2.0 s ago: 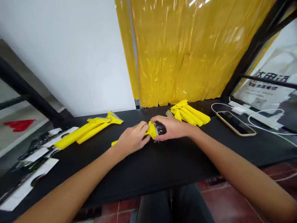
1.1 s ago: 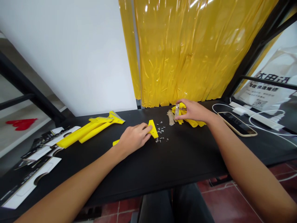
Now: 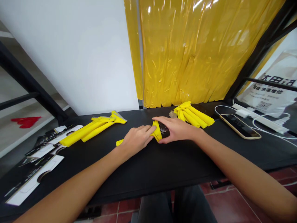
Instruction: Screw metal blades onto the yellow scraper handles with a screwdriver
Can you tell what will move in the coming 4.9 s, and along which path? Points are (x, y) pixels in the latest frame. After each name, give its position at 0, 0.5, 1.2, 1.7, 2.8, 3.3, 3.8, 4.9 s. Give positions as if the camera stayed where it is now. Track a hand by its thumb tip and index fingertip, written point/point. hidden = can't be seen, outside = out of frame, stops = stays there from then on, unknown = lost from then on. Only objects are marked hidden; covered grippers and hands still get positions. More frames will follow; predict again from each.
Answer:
yellow scraper handle: (142, 135) (141, 135) (144, 123) (145, 121) (193, 110) (191, 110) (190, 112) hidden
yellow scraper handle: (85, 131) (85, 131) (85, 131) (85, 131) (84, 131) (84, 130) (86, 127) (133, 139)
metal blade: hidden hidden hidden hidden hidden hidden (118, 116) (144, 116)
yellow clamp plate: (158, 131) (187, 105) hidden hidden hidden hidden hidden hidden
left hand: (152, 136)/(154, 129) (149, 135)/(152, 126) (143, 124)/(148, 112) (145, 124)/(147, 117) (109, 127)/(105, 121) (103, 127)/(102, 125) (109, 122)/(107, 122) (147, 123)/(145, 131)
right hand: (160, 144)/(152, 119) (184, 112)/(185, 99) (168, 118)/(165, 114) (150, 135)/(150, 132) (191, 110)/(195, 109) (186, 112)/(194, 108) (184, 113)/(192, 108) (181, 98)/(178, 102)

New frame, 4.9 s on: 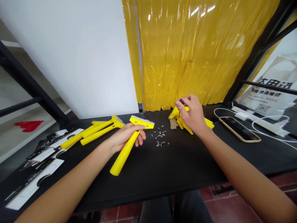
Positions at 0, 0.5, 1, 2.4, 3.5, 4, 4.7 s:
yellow scraper handle: (130, 144) (136, 147) (136, 147) (138, 153) (140, 154) (141, 154) (142, 155)
small dark screwdriver: (181, 102) (162, 120) (163, 120) (164, 124) (162, 122) (162, 121) (160, 125)
metal blade: (142, 120) (145, 124) (146, 124) (154, 131) stops
left hand: (146, 127)/(144, 135) (149, 130)/(150, 137) (149, 130)/(151, 136) (155, 136)/(156, 147) (155, 134)/(157, 142) stops
right hand: (178, 103)/(176, 106) (162, 119)/(160, 121) (163, 118)/(161, 120) (168, 117)/(162, 125) (167, 114)/(160, 118) (166, 114)/(159, 115) (163, 119)/(158, 121)

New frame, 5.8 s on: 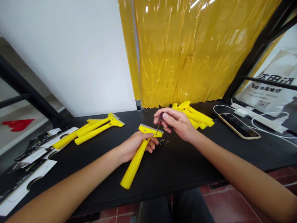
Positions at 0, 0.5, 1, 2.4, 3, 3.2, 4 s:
small dark screwdriver: (160, 123) (159, 122) (160, 123) (160, 124) (161, 135) (159, 132) (156, 131)
metal blade: (151, 128) (151, 127) (152, 128) (159, 136) (166, 150) (165, 148) (163, 141)
left hand: (155, 135)/(157, 141) (155, 135)/(158, 141) (155, 135)/(157, 140) (151, 127)/(162, 141) (157, 134)/(169, 148) (157, 134)/(164, 151) (155, 132)/(163, 143)
right hand: (163, 116)/(156, 117) (163, 117)/(156, 114) (162, 117)/(156, 117) (160, 127)/(157, 124) (161, 140)/(157, 141) (163, 136)/(155, 137) (158, 131)/(152, 134)

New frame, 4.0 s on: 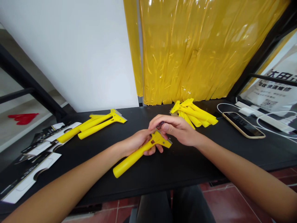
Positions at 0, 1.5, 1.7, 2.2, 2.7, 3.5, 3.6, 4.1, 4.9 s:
yellow scraper handle: (141, 152) (141, 152) (141, 151) (142, 151) (144, 149) stops
small dark screwdriver: (159, 127) (159, 122) (161, 121) (161, 122) (162, 118) (162, 118) stops
metal blade: (165, 137) (163, 133) (163, 134) (164, 133) (164, 131) stops
left hand: (157, 128)/(165, 139) (156, 127)/(167, 137) (156, 128)/(166, 138) (154, 130)/(163, 137) (158, 130)/(162, 132) (158, 130)/(160, 133) stops
right hand: (162, 127)/(154, 130) (161, 122)/(154, 121) (165, 120)/(159, 117) (158, 128)/(153, 116) (162, 116)/(161, 113) (167, 113)/(161, 111) (165, 114)/(165, 113) (165, 113)/(162, 113) (161, 118)/(160, 116)

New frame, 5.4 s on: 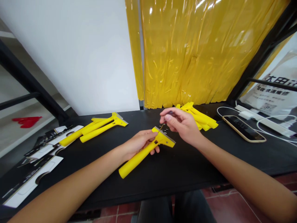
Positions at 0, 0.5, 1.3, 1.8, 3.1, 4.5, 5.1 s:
yellow scraper handle: (144, 152) (138, 129) (141, 138) (142, 136) (141, 136) (143, 135) (143, 129)
small dark screwdriver: (165, 121) (173, 114) hidden hidden hidden hidden hidden
metal blade: (166, 135) hidden hidden hidden (160, 131) stops
yellow clamp plate: hidden hidden (159, 135) (159, 131) (175, 117) (177, 112) (177, 112)
left hand: (159, 133)/(160, 137) (150, 128)/(150, 124) (154, 139)/(158, 139) (153, 137)/(156, 127) (149, 135)/(157, 132) (147, 136)/(158, 135) (148, 130)/(156, 125)
right hand: (166, 116)/(162, 114) (168, 114)/(164, 113) (160, 146)/(154, 126) (160, 141)/(155, 121) (174, 127)/(176, 117) (160, 145)/(153, 122) (159, 130)/(154, 117)

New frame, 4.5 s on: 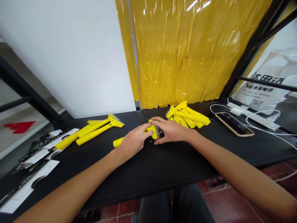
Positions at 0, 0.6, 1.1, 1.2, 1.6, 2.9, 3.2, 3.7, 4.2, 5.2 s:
yellow scraper handle: (139, 135) (138, 129) (138, 133) (139, 127) (188, 106) (188, 109) (187, 111) hidden hidden hidden
yellow scraper with blade: (98, 131) (98, 131) (98, 131) (98, 131) (98, 131) (98, 131) (98, 131) (98, 131) (99, 129) (123, 137)
metal blade: (157, 131) (156, 132) (156, 132) (156, 132) (156, 132) (169, 118) (170, 118) (171, 116) (169, 120) (169, 120)
left hand: (143, 136)/(154, 134) (144, 130)/(151, 125) (142, 134)/(141, 129) (139, 128)/(131, 119) (152, 137)/(148, 120) (171, 127)/(169, 109) (175, 125)/(172, 111) (174, 125)/(167, 107) (120, 124)/(112, 123) (137, 118)/(138, 122)
right hand: (156, 144)/(148, 122) (154, 129)/(149, 117) (144, 151)/(141, 138) (146, 139)/(143, 129) (188, 108)/(193, 107) (187, 109)/(189, 107) (184, 111)/(188, 110) (181, 114)/(185, 107) (177, 115)/(183, 109) (162, 111)/(159, 110)

